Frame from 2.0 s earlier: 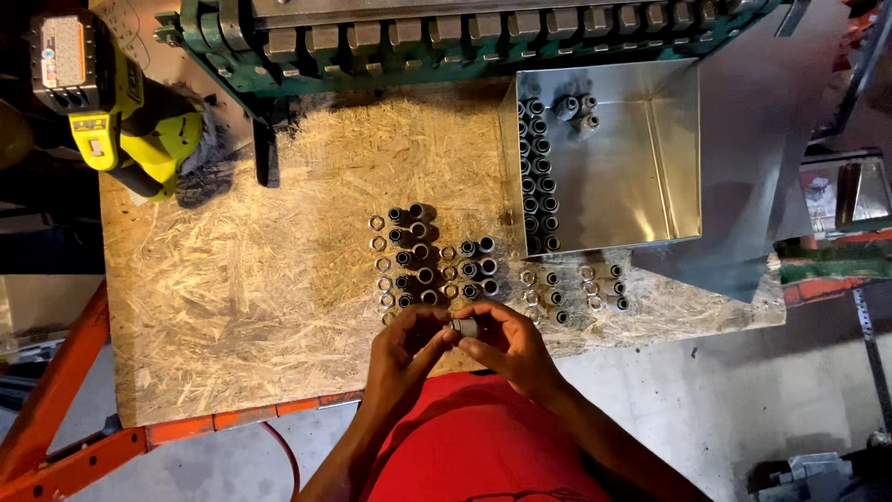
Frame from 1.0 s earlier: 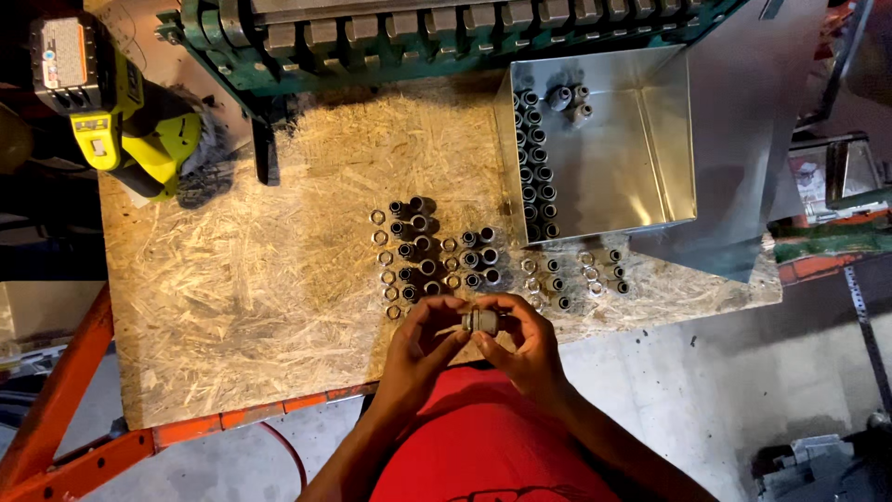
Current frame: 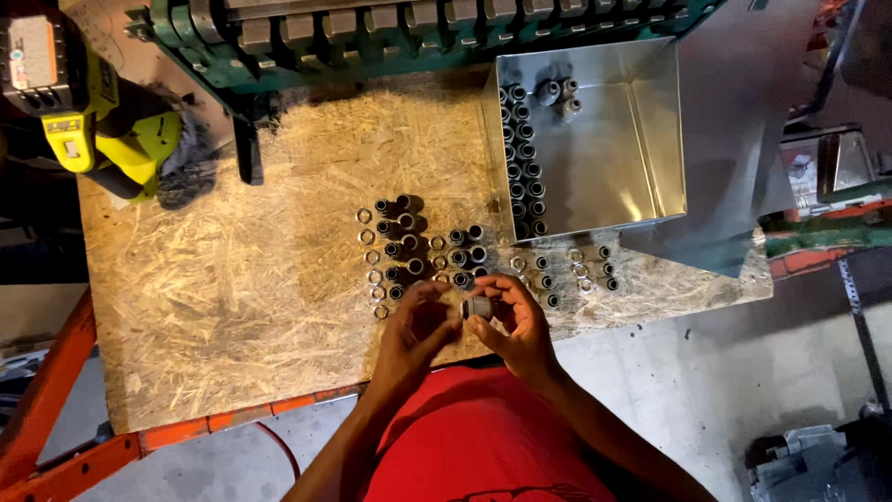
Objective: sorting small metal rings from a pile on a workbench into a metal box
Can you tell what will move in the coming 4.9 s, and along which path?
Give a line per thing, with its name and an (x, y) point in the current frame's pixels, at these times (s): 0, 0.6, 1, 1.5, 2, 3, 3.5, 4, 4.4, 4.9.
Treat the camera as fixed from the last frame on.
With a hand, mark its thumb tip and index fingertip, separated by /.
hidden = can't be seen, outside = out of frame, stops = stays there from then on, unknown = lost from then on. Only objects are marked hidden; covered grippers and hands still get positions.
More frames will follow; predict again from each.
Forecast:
grey metal fitting cap nut: (479, 307) (476, 304) (475, 304) (481, 291) (493, 276) (500, 274) (496, 268) (487, 267) (477, 267) (471, 273)
threaded metal fitting body: (467, 308) (465, 304) (464, 305) (469, 289) (480, 275) (485, 271) (484, 265) (473, 265) (466, 265) (460, 271)
thin metal lock ring: (463, 308) (460, 303) (460, 301) (458, 278) hidden hidden (437, 219) stops
left hand: (461, 322)/(451, 288) (467, 321)/(458, 290) (459, 303)/(460, 304) (468, 268)/(480, 286) (454, 271)/(451, 260) (437, 219)/(435, 214) (484, 271)/(484, 259) (468, 265)/(467, 248) (466, 276)/(456, 258) (464, 283)/(457, 259)
right hand: (470, 318)/(479, 283) (470, 316)/(477, 283) (466, 318)/(469, 285) (477, 304)/(475, 273) (486, 289)/(492, 260) (491, 285)/(504, 254) (488, 275)/(494, 261) (484, 272)/(491, 257) (468, 276)/(478, 259) (468, 274)/(473, 262)

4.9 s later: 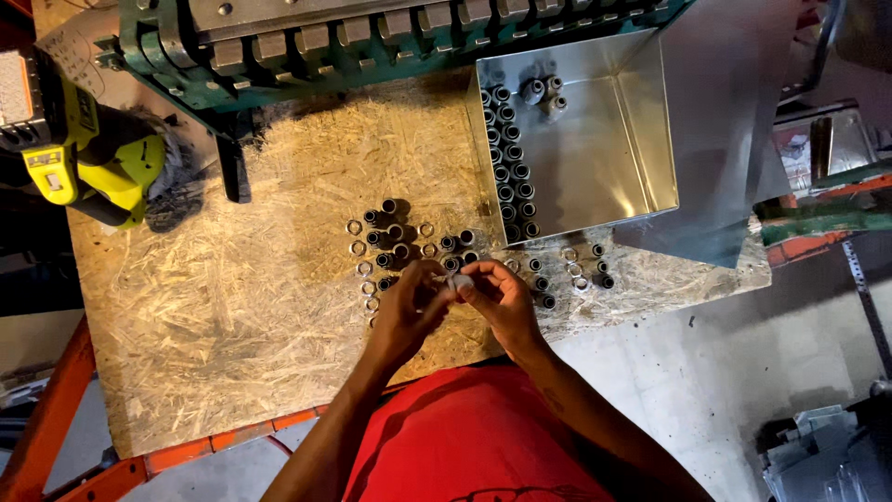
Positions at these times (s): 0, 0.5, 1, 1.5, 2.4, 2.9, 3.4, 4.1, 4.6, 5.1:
grey metal fitting cap nut: (461, 284) (458, 285) (466, 286) (462, 291) (473, 255) (466, 221) hidden hidden hidden (461, 222)
threaded metal fitting body: (450, 283) (446, 285) (455, 287) (449, 292) (447, 268) (440, 220) stops
left hand: (454, 296)/(446, 272) (464, 301)/(451, 294) (465, 298)/(457, 285) (435, 287)/(447, 282) (459, 282)/(455, 262) (439, 231)/(447, 207) (437, 223)/(445, 214) (440, 227)/(449, 214) (439, 223)/(448, 204) (362, 253)/(361, 241)
right hand: (458, 286)/(464, 273) (462, 288)/(465, 274) (466, 289)/(472, 271) (459, 301)/(467, 275) (469, 267)/(471, 242) (462, 225)/(453, 207) (458, 213)/(449, 209) (454, 210)/(449, 202) (454, 213)/(450, 206) (558, 119)/(562, 102)

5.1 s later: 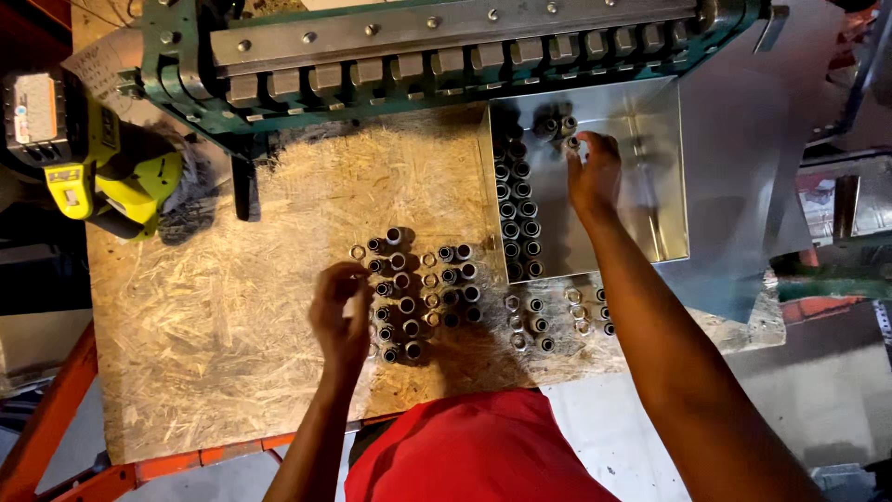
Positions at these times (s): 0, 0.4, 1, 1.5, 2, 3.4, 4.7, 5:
grey metal fitting cap nut: (574, 145) (574, 162) (565, 163) (420, 340) (374, 352) (344, 395) (397, 372) (403, 342)
threaded metal fitting body: (573, 142) (571, 160) (557, 163) (410, 341) (359, 352) (330, 392) (383, 370) (391, 339)
thin metal lock ring: hidden hidden hidden (417, 341) (374, 349) (346, 375) (346, 229) (353, 230)
left hand: (360, 282)/(359, 271) (363, 314)/(362, 303) (383, 343)/(382, 330) (411, 353)/(411, 333) (355, 348)/(359, 328) (338, 375)/(349, 363) (354, 226)/(356, 225) (376, 326)/(375, 305)
right hand: (571, 153)/(577, 137) (571, 166)/(579, 161) (561, 165)/(572, 161) (431, 356)/(436, 324) (386, 366)/(394, 334) (353, 398)/(364, 367) (400, 381)/(407, 352) (411, 348)/(417, 328)

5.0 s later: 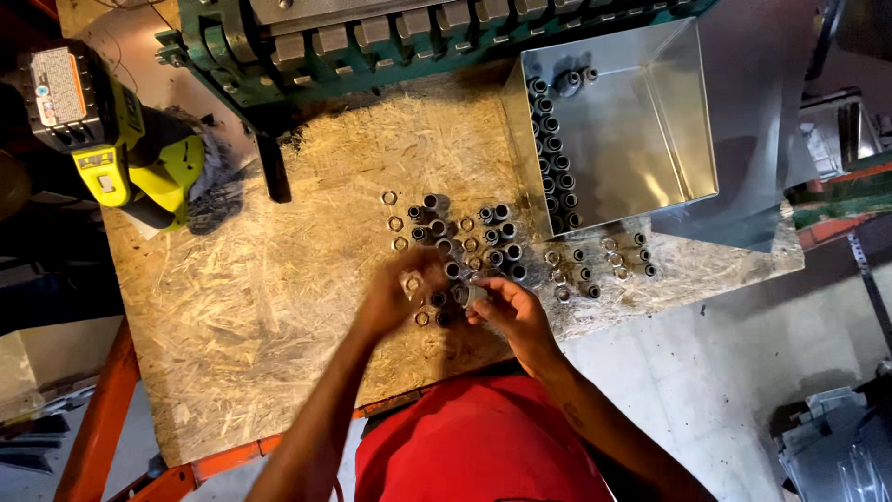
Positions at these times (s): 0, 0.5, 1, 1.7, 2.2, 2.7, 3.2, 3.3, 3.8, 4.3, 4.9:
grey metal fitting cap nut: (477, 294) (454, 315) (441, 331) (436, 362) (447, 353) (452, 347) (447, 347) (453, 341) (460, 340) (464, 351) (469, 358)
threaded metal fitting body: (464, 293) (444, 316) (428, 331) (426, 362) (435, 354) (439, 350) (444, 331) (446, 330) (450, 333) (453, 355) (461, 368)
left hand: (438, 287)/(434, 266) (445, 331)/(436, 322) (425, 345)/(419, 332) (416, 351)/(420, 381) (434, 369)/(431, 340) (443, 366)/(441, 336) (426, 347)/(427, 323) (445, 354)/(433, 322) (449, 334)/(442, 320) (457, 352)/(453, 342) (450, 348)/(453, 365)
right hand: (476, 304)/(474, 287) (454, 314)/(447, 304) (440, 334)/(438, 315) (432, 367)/(434, 340) (446, 360)/(447, 334) (450, 358)/(453, 328) (451, 358)/(456, 327) (459, 348)/(464, 321) (459, 355)/(463, 326) (463, 365)/(462, 339) (475, 371)/(465, 346)

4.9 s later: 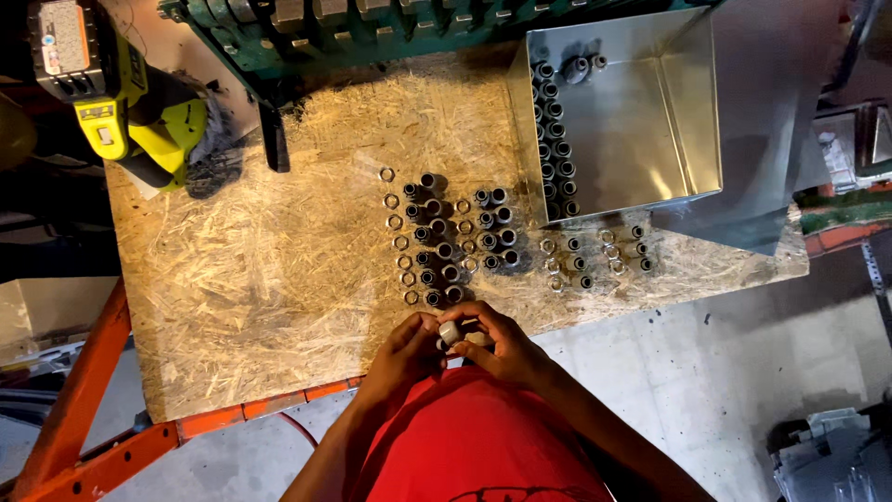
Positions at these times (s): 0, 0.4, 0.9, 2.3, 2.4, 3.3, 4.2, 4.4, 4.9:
grey metal fitting cap nut: (450, 332) (459, 302) (453, 283) (420, 161) (419, 162) (426, 162) stops
threaded metal fitting body: (442, 342) (421, 321) (427, 267) (402, 164) stops
grey metal conduit fitting: (577, 68) (577, 68) (577, 68) (577, 68) (577, 68) (577, 68) (577, 67) (575, 94) (567, 192)
left hand: (433, 322)/(434, 338) (415, 293)/(421, 329) (435, 266)/(438, 253) (408, 174)/(407, 154) (411, 172)/(410, 151) (406, 175)/(409, 139) (371, 268)/(383, 269) (415, 273)/(431, 267) (534, 285)/(537, 266)
right hand: (455, 345)/(447, 320) (461, 316)/(458, 285) (449, 296)/(441, 273) (429, 171)/(412, 152) (427, 172)/(410, 153) (438, 176)/(420, 143) (572, 94)/(576, 59) (564, 91)/(566, 65) (584, 180)/(581, 193)

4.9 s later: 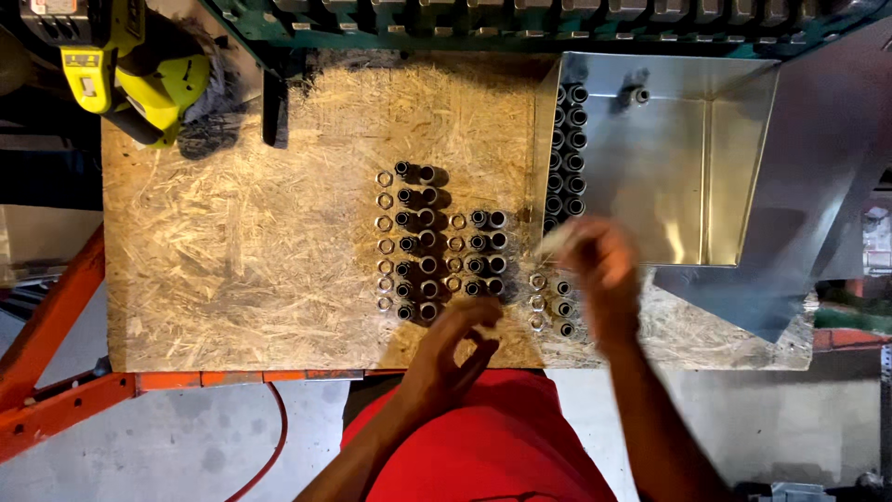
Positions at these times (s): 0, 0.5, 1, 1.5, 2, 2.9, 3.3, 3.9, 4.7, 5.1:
grey metal conduit fitting: (555, 245) (497, 327) (491, 338) (491, 341) (493, 337) (492, 341) (506, 323) (515, 308) (518, 286) (517, 285)
thin metal lock ring: hidden (488, 330) (482, 345) (479, 348) (481, 348) (479, 345) (496, 327) (468, 186) (469, 196) (469, 201)
left hand: (493, 340)/(499, 323) (481, 334)/(485, 317) (477, 343)/(479, 322) (479, 352)/(468, 325) (461, 325)/(464, 308) (479, 325)/(477, 335) (493, 332)/(495, 311) (461, 191)/(465, 185) (492, 228)/(492, 220) (502, 289)/(510, 272)
right hand: (574, 240)/(570, 249) (495, 335)/(494, 309) (478, 357)/(487, 322) (479, 356)/(486, 328) (481, 350)/(492, 326) (484, 352)/(480, 336) (495, 332)/(505, 312) (502, 320)/(515, 299) (510, 302)/(522, 278) (508, 290)/(516, 272)

